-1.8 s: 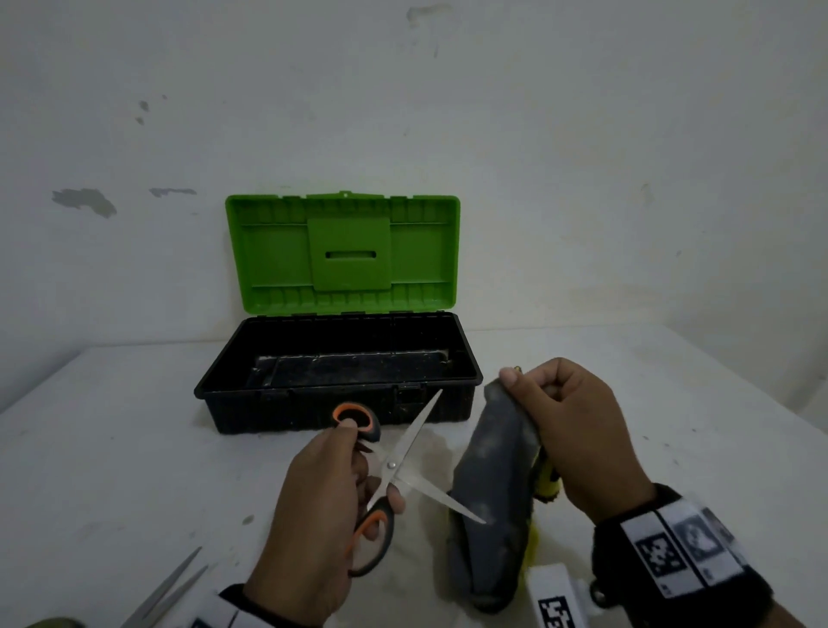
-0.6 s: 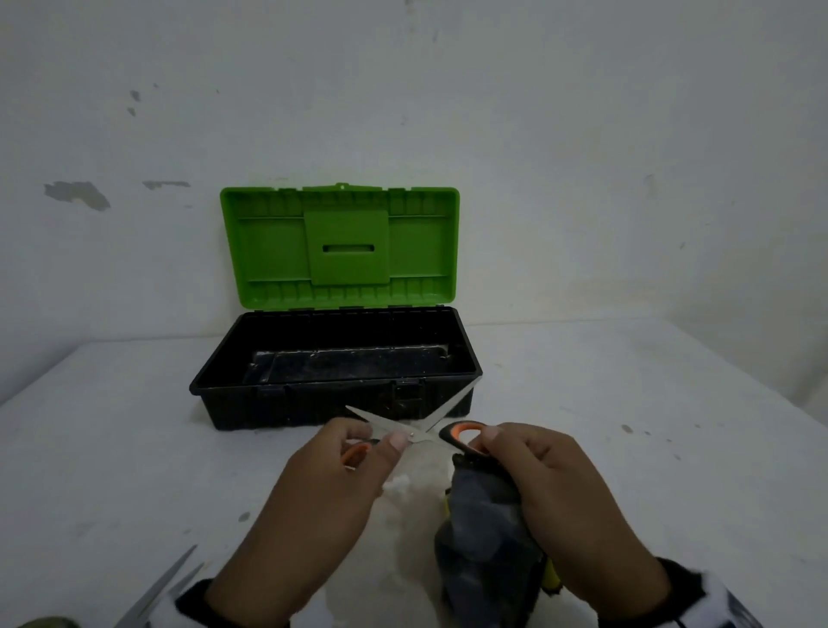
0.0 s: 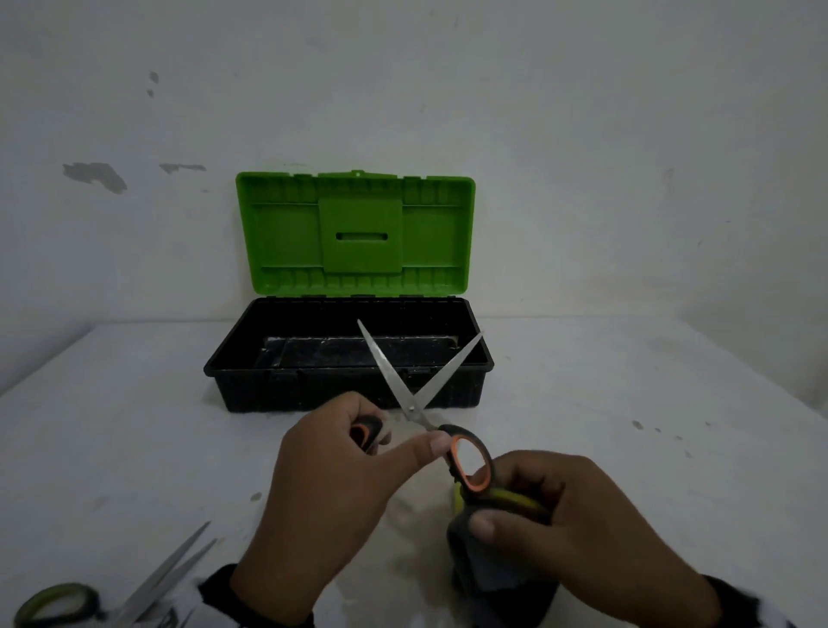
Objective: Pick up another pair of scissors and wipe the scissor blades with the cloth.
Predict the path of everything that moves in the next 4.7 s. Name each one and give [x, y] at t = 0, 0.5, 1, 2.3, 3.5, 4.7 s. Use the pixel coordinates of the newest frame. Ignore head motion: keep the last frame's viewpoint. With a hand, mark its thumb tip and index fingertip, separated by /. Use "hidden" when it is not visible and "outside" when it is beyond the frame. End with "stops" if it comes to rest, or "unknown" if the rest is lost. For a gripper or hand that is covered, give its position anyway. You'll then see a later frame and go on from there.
orange and black handled scissors: [414, 408] [435, 433] [434, 433] [433, 434] [427, 437] [438, 442]
grey and yellow cloth: [498, 563] [505, 521] [499, 521] [508, 500] [485, 528] [502, 509]
left hand: [453, 439]/[394, 440] [473, 464]/[412, 451] [477, 467]/[410, 459] [476, 470]/[403, 467] [458, 466]/[405, 456] [474, 469]/[407, 486]
right hand: [469, 518]/[472, 506] [471, 427]/[480, 410] [466, 399]/[495, 422] [480, 381]/[505, 412] [446, 403]/[461, 442] [476, 392]/[516, 416]

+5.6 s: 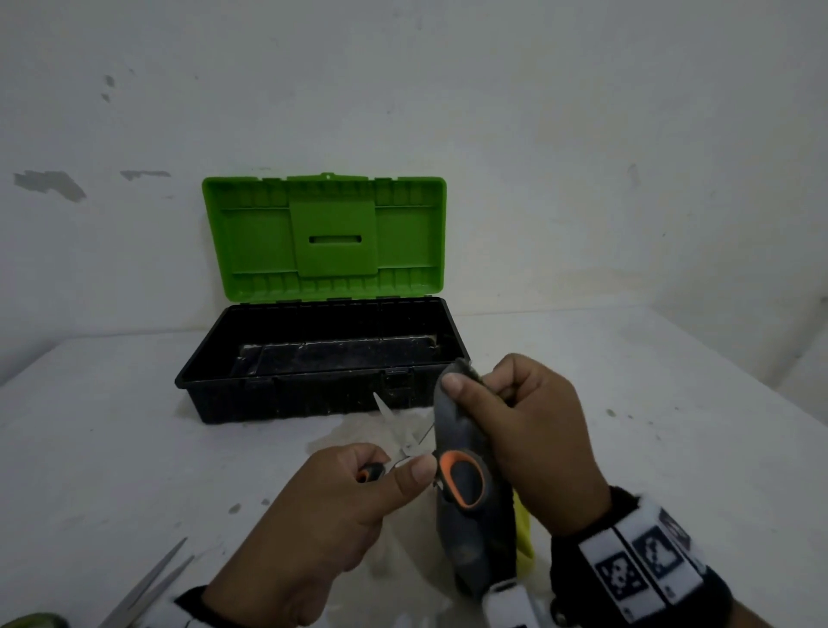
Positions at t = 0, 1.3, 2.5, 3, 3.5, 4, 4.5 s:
orange and black handled scissors: [406, 452] [404, 445] [402, 488] [412, 498] [406, 491] [412, 491] [411, 499]
grey and yellow cloth: [476, 499] [465, 527] [480, 538] [477, 547] [475, 575] [481, 575] [475, 543]
left hand: [438, 467]/[382, 492] [452, 468]/[387, 462] [427, 536]/[361, 491] [437, 550]/[373, 502] [430, 549]/[369, 504] [438, 544]/[374, 502] [433, 555]/[371, 506]
right hand: [450, 381]/[489, 410] [417, 416]/[452, 437] [423, 467]/[433, 465] [426, 481]/[426, 472] [391, 492]/[424, 499] [404, 490]/[439, 501] [415, 456]/[450, 462]

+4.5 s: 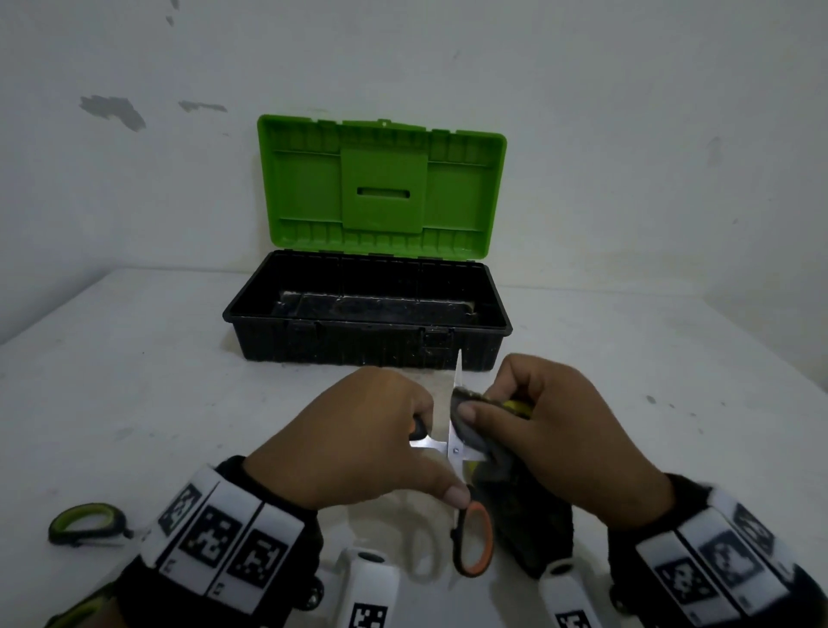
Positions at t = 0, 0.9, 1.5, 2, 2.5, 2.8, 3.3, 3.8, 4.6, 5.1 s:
orange and black handled scissors: [455, 449] [462, 450] [466, 457] [459, 460] [464, 464] [470, 459] [470, 466] [452, 448] [441, 453] [439, 445]
grey and yellow cloth: [517, 499] [532, 517] [533, 501] [545, 468] [529, 506] [533, 493] [533, 501] [531, 479] [521, 523] [520, 493]
left hand: [475, 504]/[415, 451] [498, 494]/[428, 446] [494, 499]/[427, 458] [494, 506]/[420, 470] [495, 504]/[435, 461] [500, 500]/[434, 455] [498, 509]/[431, 461] [479, 485]/[415, 448] [465, 483]/[403, 446] [464, 474]/[405, 438]
right hand: [462, 409]/[499, 419] [465, 426]/[507, 433] [465, 408]/[515, 422] [552, 338]/[557, 380] [467, 427]/[465, 423] [469, 389]/[500, 399] [471, 393]/[503, 408] [495, 378]/[528, 387] [429, 420]/[462, 428] [439, 376]/[478, 393]

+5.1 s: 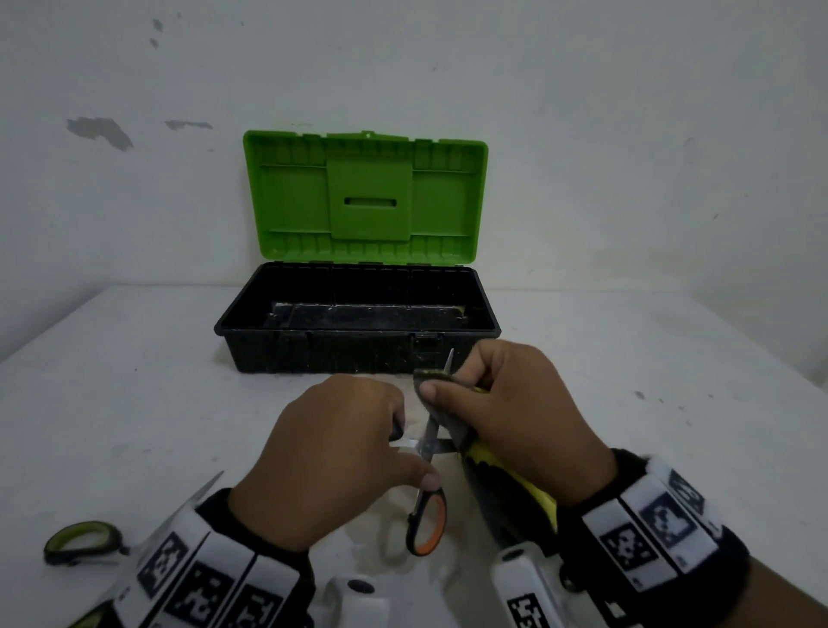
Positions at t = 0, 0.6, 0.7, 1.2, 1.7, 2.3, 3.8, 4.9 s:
orange and black handled scissors: [427, 447] [430, 452] [432, 450] [432, 468] [437, 496] [430, 402] [405, 425] [407, 420]
grey and yellow cloth: [507, 489] [510, 474] [513, 467] [514, 485] [515, 474] [512, 445] [500, 513] [501, 493]
left hand: [452, 474]/[393, 441] [453, 483]/[393, 445] [455, 481]/[393, 445] [450, 518]/[392, 466] [462, 552]/[404, 489] [374, 364]/[399, 368] [372, 356]/[393, 385] [374, 346]/[382, 377]
right hand: [425, 379]/[464, 394] [436, 362]/[475, 383] [443, 357]/[479, 378] [438, 393]/[483, 403] [458, 382]/[490, 396] [496, 322]/[501, 375] [417, 405]/[465, 410] [445, 379]/[490, 401]

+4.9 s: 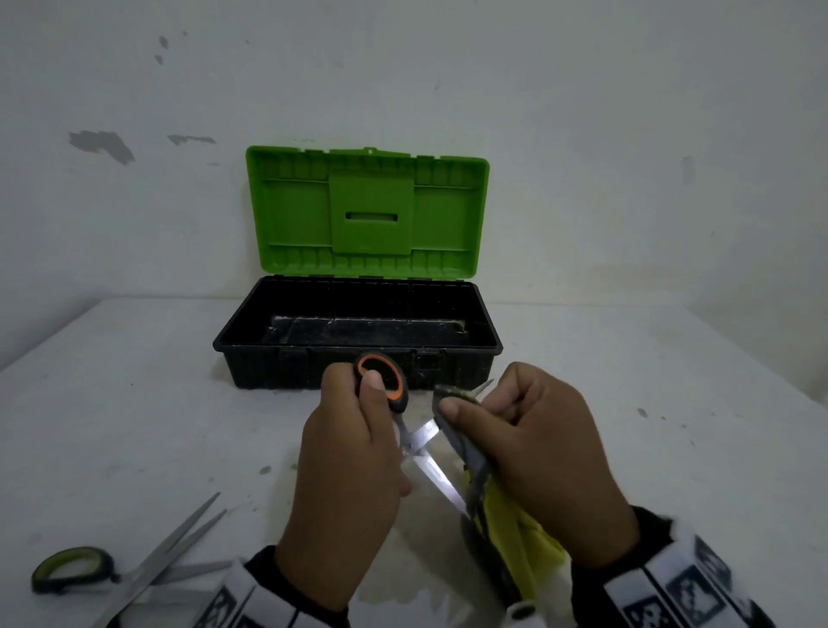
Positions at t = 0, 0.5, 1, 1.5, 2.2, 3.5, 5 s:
orange and black handled scissors: [411, 444] [417, 407] [404, 463] [420, 452] [436, 457] [406, 433] [361, 360]
grey and yellow cloth: [507, 521] [492, 524] [530, 494] [503, 525] [507, 530] [452, 509] [466, 538]
left hand: [378, 369]/[385, 399] [416, 374]/[409, 383] [383, 370]/[385, 405] [404, 376]/[403, 407] [433, 386]/[428, 402] [371, 367]/[381, 387] [290, 357]/[315, 353]
right hand: [449, 402]/[495, 424] [432, 402]/[470, 433] [535, 350]/[560, 367] [468, 420]/[469, 446] [451, 458]/[450, 457] [424, 455]/[443, 451] [487, 440]/[486, 428]

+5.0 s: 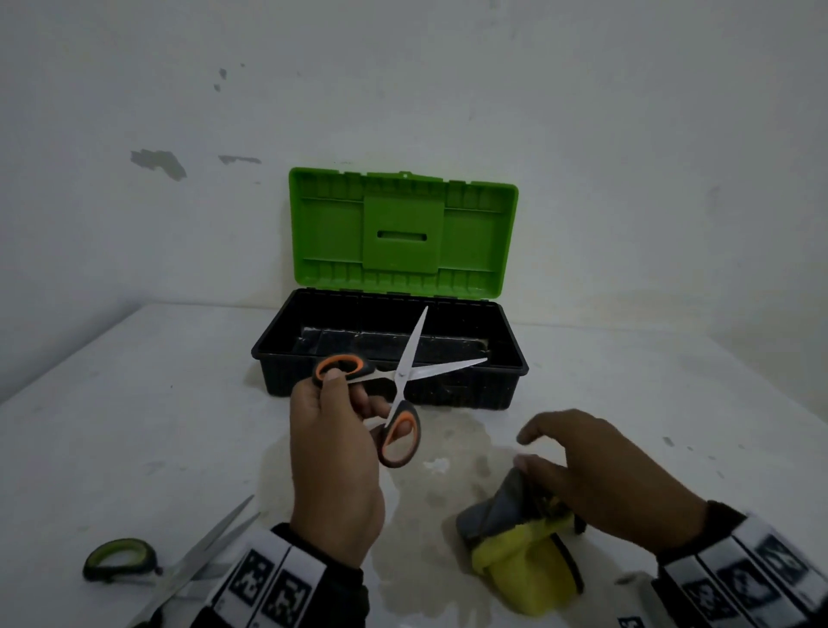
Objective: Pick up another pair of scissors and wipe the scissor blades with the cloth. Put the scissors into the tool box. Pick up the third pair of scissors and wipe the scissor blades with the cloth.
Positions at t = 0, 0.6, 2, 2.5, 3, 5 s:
orange and black handled scissors: [401, 375] [411, 394] hidden hidden hidden hidden
left hand: [336, 370]/[359, 367] [366, 406]/[368, 397] unknown
right hand: [517, 459]/[515, 448] [423, 425]/[412, 448] unknown

